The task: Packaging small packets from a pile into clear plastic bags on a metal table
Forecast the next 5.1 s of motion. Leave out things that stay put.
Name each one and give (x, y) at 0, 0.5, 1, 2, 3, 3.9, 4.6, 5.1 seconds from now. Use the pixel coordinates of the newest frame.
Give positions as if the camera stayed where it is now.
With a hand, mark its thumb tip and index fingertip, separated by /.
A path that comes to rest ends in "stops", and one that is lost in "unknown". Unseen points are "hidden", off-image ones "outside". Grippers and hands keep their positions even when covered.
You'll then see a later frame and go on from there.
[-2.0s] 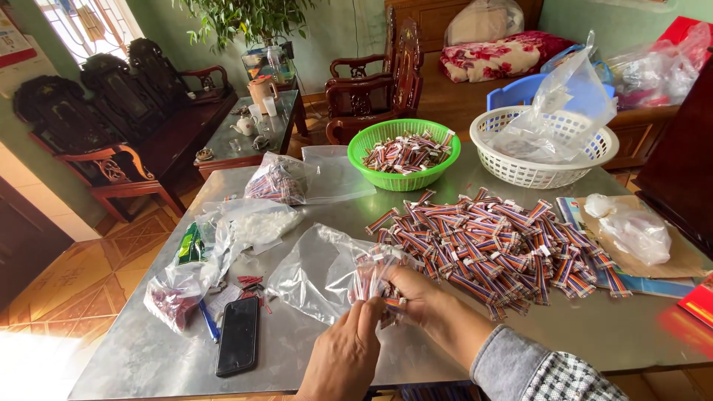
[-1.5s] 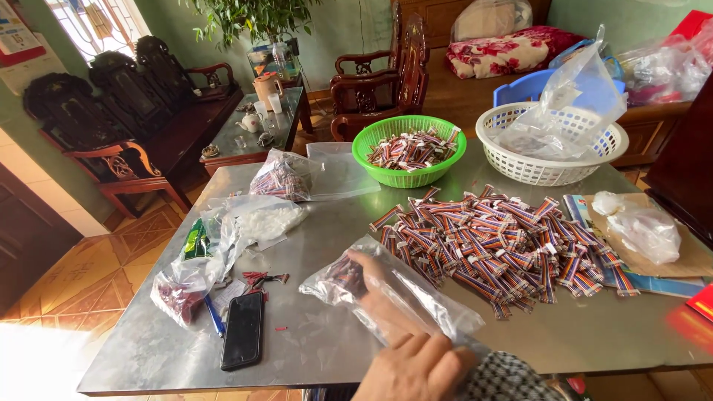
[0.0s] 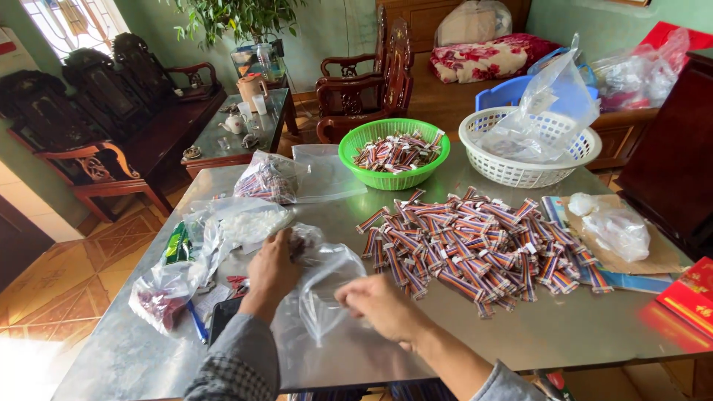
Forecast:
clear zip plastic bag: (317, 278) (297, 277) stops
bundle of striped packets: (299, 244) (274, 259) stops
bundle of striped packets: hidden hidden hidden (389, 251) (376, 243) (389, 239) (353, 255) (357, 255)
left hand: (289, 266)/(292, 233) (398, 300)/(390, 278) (388, 256)/(380, 257) (376, 228)/(391, 235) (396, 236)/(386, 236) (417, 232)/(411, 234) (362, 233)/(362, 253) (370, 241)/(367, 260)
right hand: (353, 296)/(337, 300) (383, 265)/(411, 226) (408, 253)/(414, 244) (399, 279)/(406, 247) (382, 230)/(398, 219) (413, 221)/(404, 222) (399, 231)/(400, 233) (396, 247)/(396, 238)

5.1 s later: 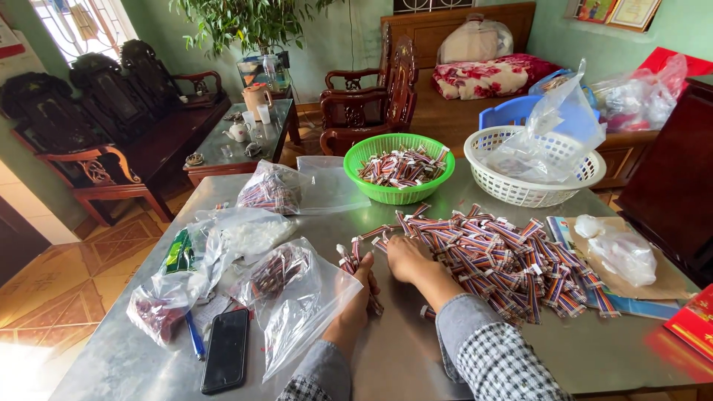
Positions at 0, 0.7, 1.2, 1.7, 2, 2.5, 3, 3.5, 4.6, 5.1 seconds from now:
bundle of striped packets: (359, 268) (366, 253) (359, 262) (364, 266) (365, 265) (364, 256) (354, 256) (351, 265) stops
left hand: (372, 255)/(368, 274) (387, 248)/(382, 260) (366, 246)/(375, 250) (375, 249)/(384, 262) (376, 250)/(384, 258) (382, 249)/(371, 267) (361, 242)/(368, 251) (346, 242)/(351, 249) (349, 243)/(350, 257) (349, 245)/(349, 257)
right hand: (397, 261)/(398, 252) (384, 260)/(379, 261) (401, 232)/(404, 230) (425, 241)/(426, 229) (423, 228)/(429, 228) (389, 237)/(384, 236) (377, 270)/(363, 256) (419, 228)/(412, 204) (397, 240)/(408, 233) (373, 226)/(380, 224)

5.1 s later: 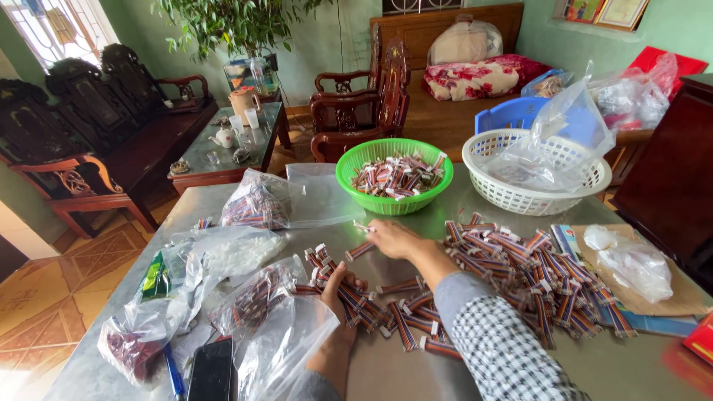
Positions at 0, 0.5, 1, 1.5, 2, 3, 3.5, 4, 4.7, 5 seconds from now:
bundle of striped packets: (345, 290) (344, 289) (344, 290) (350, 285) (364, 266) (339, 272) (340, 266) (339, 272) (352, 268) (376, 293)
left hand: (345, 262)/(344, 276) (339, 258)/(349, 275) (341, 260)/(347, 275) (355, 259)/(352, 272) (395, 247)/(385, 251) (360, 257)/(352, 259) (360, 250)/(352, 253) (357, 256)/(353, 260) (379, 276)/(359, 265) (394, 298)/(379, 289)
right hand: (369, 239)/(376, 236) (403, 261)/(405, 262) (416, 294)/(412, 277) (413, 248)/(416, 247) (392, 281)/(382, 262) (407, 293)/(412, 291) (382, 292)/(394, 285) (424, 281)/(423, 279) (413, 317)/(412, 305) (392, 278)/(376, 266)

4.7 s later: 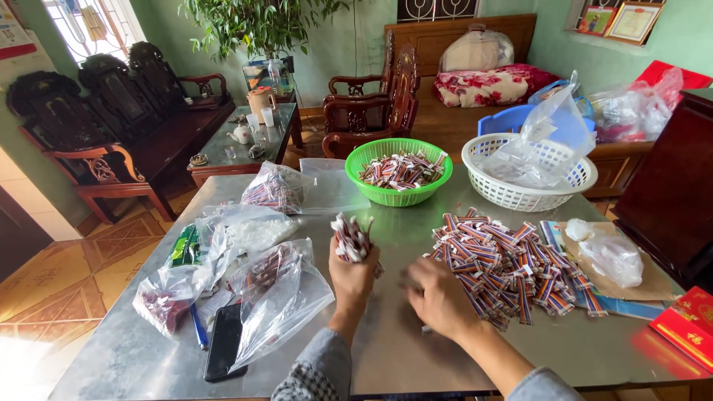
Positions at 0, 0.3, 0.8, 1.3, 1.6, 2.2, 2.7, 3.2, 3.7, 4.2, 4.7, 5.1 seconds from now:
bundle of striped packets: (353, 242) (373, 262) (370, 268) (369, 263) (363, 260) (368, 255) (357, 256) (371, 259) (376, 264) (381, 275) (370, 263) (385, 262)
left hand: (376, 249)/(359, 240) (388, 268)/(375, 260) (387, 270)/(373, 259) (388, 272)/(366, 249) (383, 270)/(362, 251) (390, 271)/(369, 252) (385, 261)/(365, 251) (400, 274)/(387, 246) (388, 282)/(374, 261) (397, 292)/(382, 269) (384, 286)/(369, 268) (405, 305)/(371, 262)
right hand: (403, 285)/(403, 275) (385, 247)/(373, 240) (359, 252)/(352, 239) (375, 233)/(367, 240) (389, 271)/(381, 256) (376, 234)/(374, 242) (407, 210)/(400, 226) (385, 245)/(382, 236) (392, 232)/(370, 244) (377, 244)/(365, 249) (363, 287)/(357, 249) (360, 260)/(364, 261)

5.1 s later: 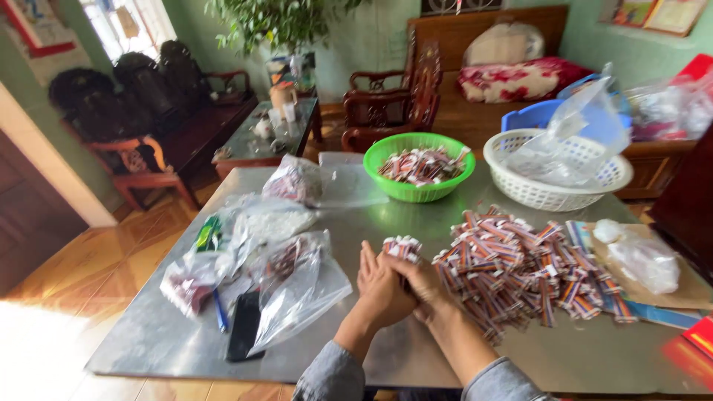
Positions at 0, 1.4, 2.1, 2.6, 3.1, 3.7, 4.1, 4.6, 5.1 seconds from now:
clear zip plastic bag: (295, 283) (328, 279) (350, 293) (351, 290) (360, 282) (339, 257) stops
bundle of striped packets: (402, 254) (383, 303) (351, 285) (349, 280) (354, 272) (329, 255) stops
bundle of striped packets: hidden hidden hidden hidden hidden hidden hidden (487, 277) (446, 290)
left hand: (421, 298)/(388, 254) (363, 315)/(367, 298) (363, 297)/(339, 255) (356, 289)/(329, 254) (358, 284)/(334, 244) (434, 316)/(424, 300) (460, 321)/(448, 298) (464, 303)/(460, 313) (462, 274)/(464, 286)
right hand: (377, 252)/(381, 253) (361, 292)/(363, 299) (348, 261)/(338, 269) (372, 287)/(370, 292) (353, 291)/(351, 278) (461, 325)/(504, 278) (471, 307)/(499, 284) (492, 292)/(498, 271) (455, 319)/(458, 288)

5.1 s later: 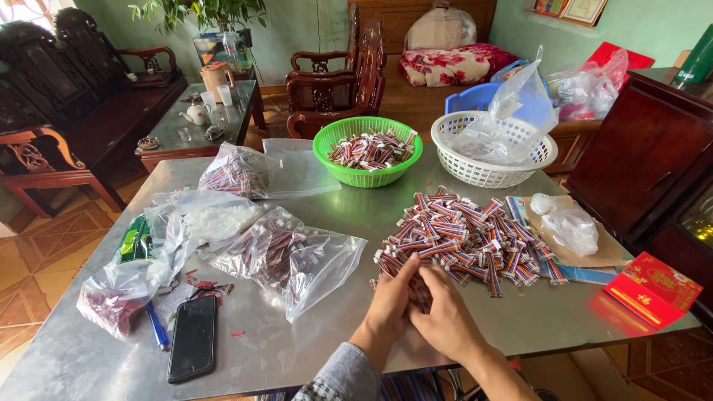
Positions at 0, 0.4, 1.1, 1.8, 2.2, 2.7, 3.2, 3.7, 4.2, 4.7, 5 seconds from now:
bundle of striped packets: (403, 274) (391, 268) (391, 262) (375, 283) (358, 259) (385, 259) (383, 264) (368, 248) (368, 231) (371, 232) (350, 232)
left hand: (417, 256)/(420, 268) (407, 257)/(409, 254) (421, 270)/(419, 259) (387, 295)/(385, 293) (367, 273)/(353, 257) (402, 282)/(371, 256) (379, 283)/(366, 265) (376, 269)/(370, 267) (394, 235)/(387, 241) (396, 220)/(385, 233) (371, 224)/(361, 233)
right hand: (413, 302)/(414, 270) (418, 287)/(417, 277) (423, 254)/(430, 224) (424, 241)/(414, 233) (413, 269)/(388, 241) (425, 252)/(403, 228) (415, 237)/(406, 226) (436, 202)/(441, 201) (409, 218)/(410, 212) (386, 236)/(381, 236) (409, 237)/(409, 235)

